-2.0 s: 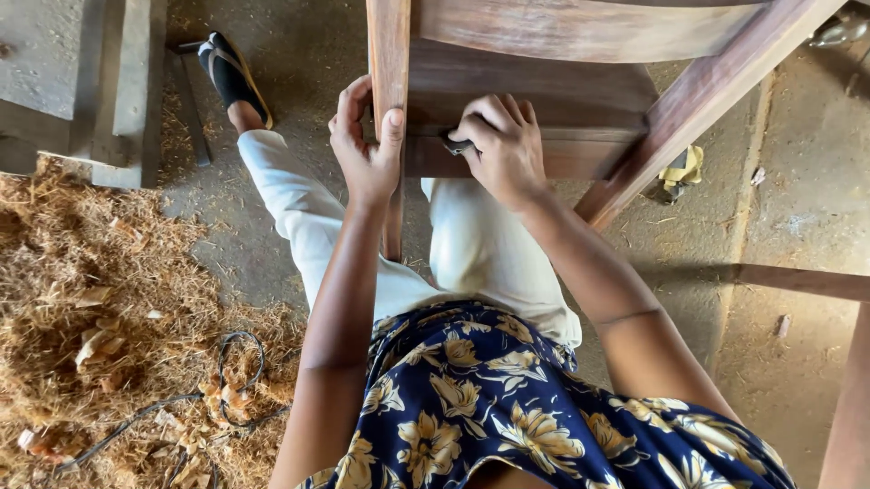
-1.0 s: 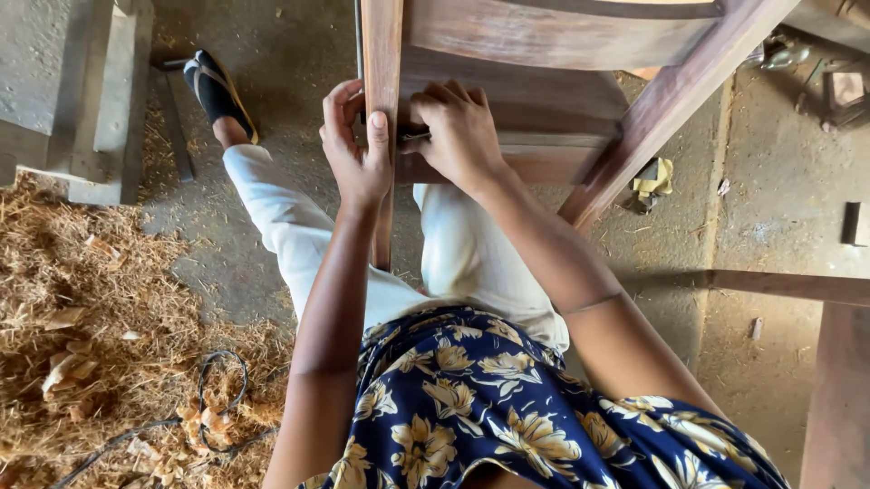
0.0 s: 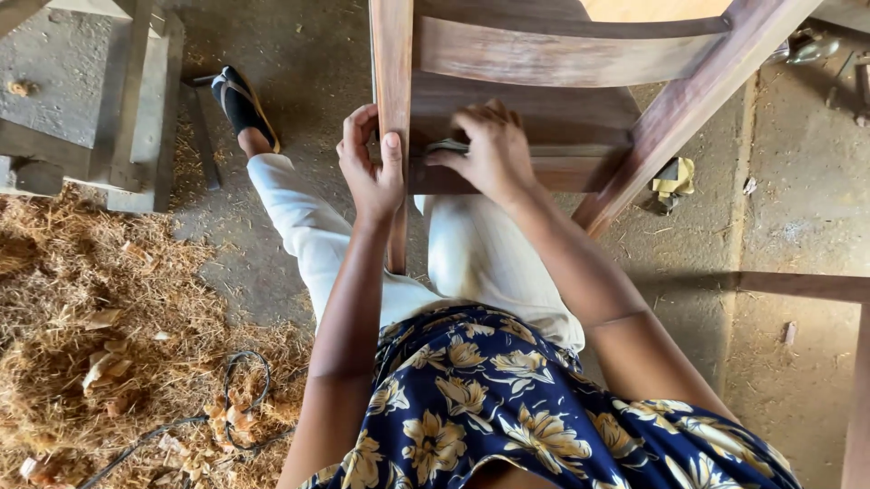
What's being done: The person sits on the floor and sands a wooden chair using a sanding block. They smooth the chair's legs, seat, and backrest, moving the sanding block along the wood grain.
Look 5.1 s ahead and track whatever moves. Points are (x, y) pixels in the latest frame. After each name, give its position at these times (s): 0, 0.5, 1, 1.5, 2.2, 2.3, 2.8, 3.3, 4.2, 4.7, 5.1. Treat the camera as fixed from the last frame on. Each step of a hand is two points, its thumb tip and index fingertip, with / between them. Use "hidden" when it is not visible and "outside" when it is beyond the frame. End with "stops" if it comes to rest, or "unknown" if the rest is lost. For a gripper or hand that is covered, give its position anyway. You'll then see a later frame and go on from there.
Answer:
small dark grey sanding block: (449, 147) (482, 139) (433, 135) (422, 142) (477, 131) (429, 140) (576, 157) (512, 162) (450, 154) (570, 168) (505, 148)
left hand: (393, 135)/(380, 107) (389, 128)/(381, 106) (387, 123)/(380, 103) (388, 138)/(381, 110) (381, 134)/(377, 108) (381, 136)/(377, 111) (380, 133)/(377, 108) (377, 128)/(376, 103) (381, 127)/(374, 104) (376, 135)/(374, 108) (374, 132)/(372, 105)
right hand: (436, 160)/(456, 134) (453, 153)/(489, 122) (416, 145)/(425, 126) (412, 127)/(424, 124) (468, 116)/(476, 111) (424, 124)/(432, 119) (549, 140)/(566, 145) (486, 146)/(501, 151) (429, 147)/(449, 147) (553, 148)/(558, 158) (478, 151)/(486, 154)

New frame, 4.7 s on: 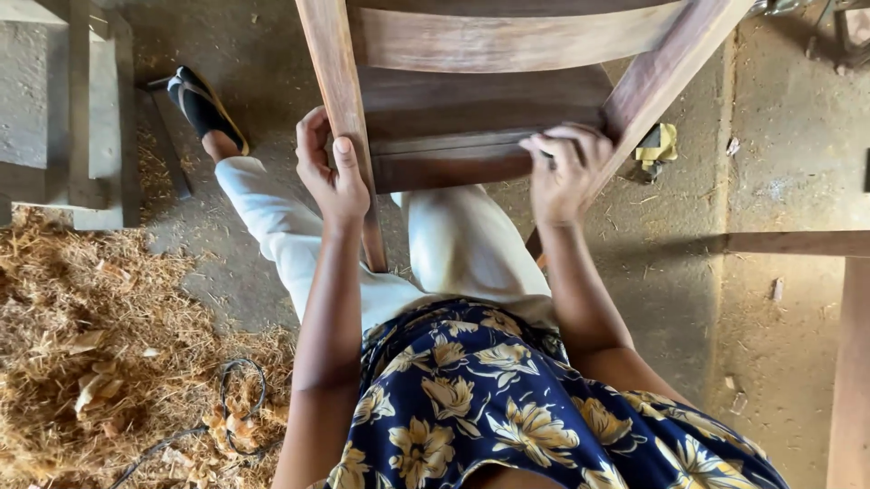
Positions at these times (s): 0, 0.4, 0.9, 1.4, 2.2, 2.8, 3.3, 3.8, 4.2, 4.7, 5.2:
small dark grey sanding block: (546, 155) (477, 140) (491, 141) (527, 145) (619, 152) (512, 156) (458, 149) (502, 138) (543, 129) (493, 143) (567, 126)
left hand: (337, 142)/(333, 111) (334, 139)/(331, 108) (341, 144)/(334, 112) (339, 144)/(334, 112) (337, 140)/(332, 111) (338, 138)/(334, 109) (333, 118)/(336, 94) (338, 134)/(341, 109) (337, 141)/(336, 115) stops
right hand: (527, 135)/(534, 146) (449, 146)/(458, 148) (458, 129)/(474, 131) (485, 131)/(499, 133) (603, 122)/(605, 131) (496, 172)/(502, 158) (456, 172)/(444, 161) (559, 153)/(564, 108) (544, 144)/(538, 109) (493, 160)/(480, 129) (581, 143)/(573, 117)

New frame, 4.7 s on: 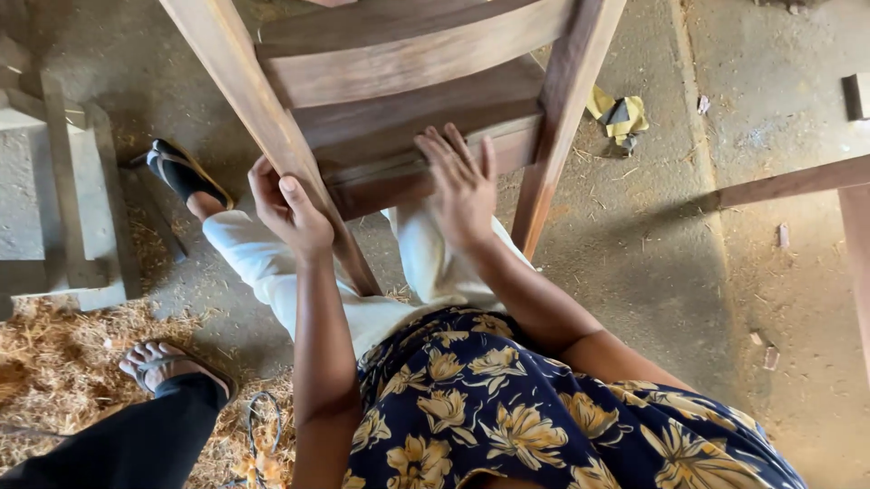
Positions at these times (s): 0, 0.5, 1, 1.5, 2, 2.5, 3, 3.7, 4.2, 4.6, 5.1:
small dark grey sanding block: (432, 149) (501, 119) (388, 161) (496, 136) (482, 144) (521, 122) (506, 127) (436, 146) (509, 132) (509, 132) (514, 108)
left hand: (280, 181)/(281, 155) (280, 181)/(281, 157) (281, 175)/(281, 153) (282, 180)/(276, 156) (279, 177)/(277, 155) (277, 172)/(274, 149) (276, 174)/(271, 150) (275, 167)/(274, 145) (273, 162)/(272, 141) (274, 162)/(276, 141) (267, 150)/(271, 130)
right hand: (437, 165)/(416, 139) (519, 132)/(504, 110) (405, 171)/(411, 167) (490, 161)/(490, 130) (495, 163)/(487, 132) (509, 170)/(512, 128) (506, 162)/(503, 126) (453, 175)/(446, 147) (516, 153)/(514, 116) (495, 149)/(518, 114) (515, 137)/(521, 95)

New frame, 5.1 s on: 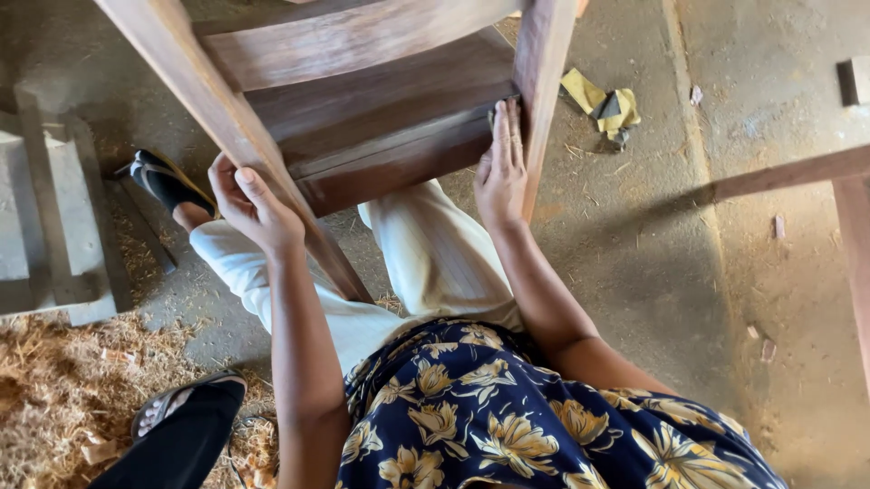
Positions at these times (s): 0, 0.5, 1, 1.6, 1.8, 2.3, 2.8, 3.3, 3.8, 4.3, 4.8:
small dark grey sanding block: (495, 118) (510, 155) (522, 155) (537, 128) (529, 161) (539, 125) (531, 131) (530, 179) (582, 134) (540, 144) (537, 149)
left hand: (238, 173)/(243, 150) (256, 199)/(259, 174) (255, 201)/(256, 170) (259, 203)/(259, 175) (263, 204)/(260, 175) (257, 203)/(271, 193) (267, 186)/(268, 159) (269, 198)/(265, 172) (256, 196)/(256, 172) (261, 200)/(253, 175) (262, 203)/(254, 178)
right hand: (497, 147)/(501, 106) (509, 190)/(510, 153) (515, 163)/(514, 156) (530, 124)/(575, 95) (527, 156)/(569, 127) (527, 121)/(595, 81) (528, 131)/(571, 103) (527, 174)/(569, 145) (563, 118)/(594, 122) (528, 140)/(542, 153) (532, 148)/(556, 154)

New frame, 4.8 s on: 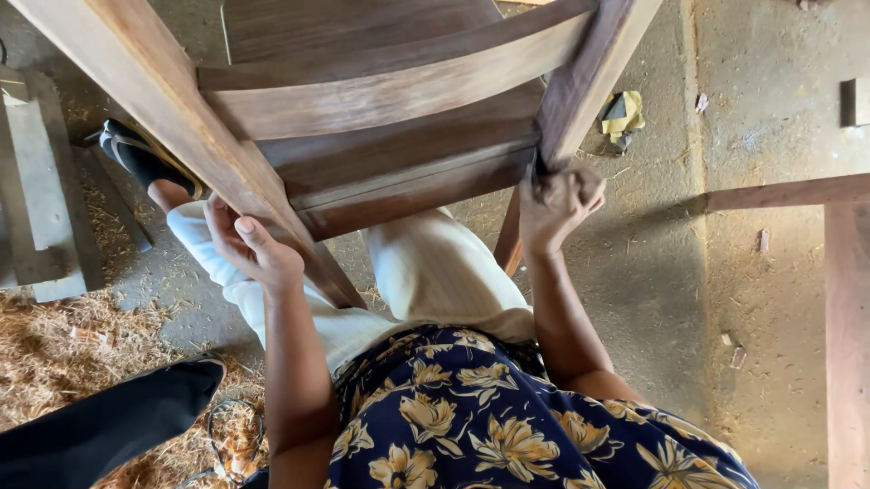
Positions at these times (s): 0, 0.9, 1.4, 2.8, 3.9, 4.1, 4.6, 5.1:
small dark grey sanding block: (538, 166) (549, 153) (538, 197) (532, 172) (394, 175) (346, 188) (449, 162) (443, 171)
left hand: (240, 218)/(232, 185) (233, 227)/(208, 196) (235, 228)/(206, 201) (212, 187)/(198, 163) (192, 179)/(224, 147) (233, 207)/(231, 159) (288, 213)/(245, 161) (269, 212)/(239, 160)
right hand: (532, 164)/(558, 173) (538, 136)/(592, 113) (526, 187)/(564, 166) (536, 162)/(560, 127) (394, 165)/(382, 168) (346, 169)/(339, 180) (449, 137)/(436, 146) (443, 154)/(428, 154)

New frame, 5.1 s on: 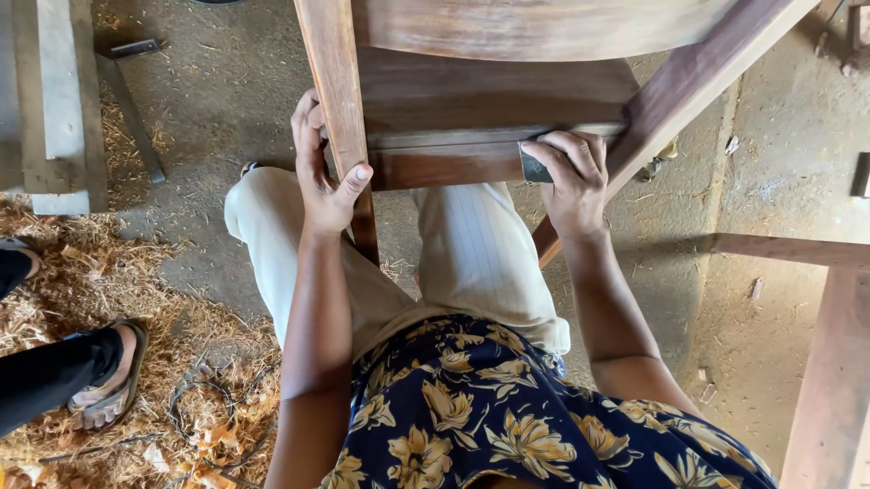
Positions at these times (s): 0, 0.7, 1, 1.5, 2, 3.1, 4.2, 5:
small dark grey sanding block: (536, 163) (490, 165) (455, 168) (511, 159) (486, 156) (413, 169) (513, 161) (609, 141)
left hand: (366, 170)/(337, 109) (366, 174)/(339, 113) (365, 175)/(338, 111) (362, 176)/(338, 113) (361, 176)/(337, 113) (361, 179)/(338, 112) (356, 170)/(326, 95) (359, 169)/(317, 99)
right hand: (541, 145)/(525, 143) (492, 148)/(478, 149) (463, 150)/(444, 153) (519, 148)/(502, 153) (496, 144)/(481, 154) (417, 158)/(401, 157) (528, 140)/(504, 145) (597, 157)/(613, 135)

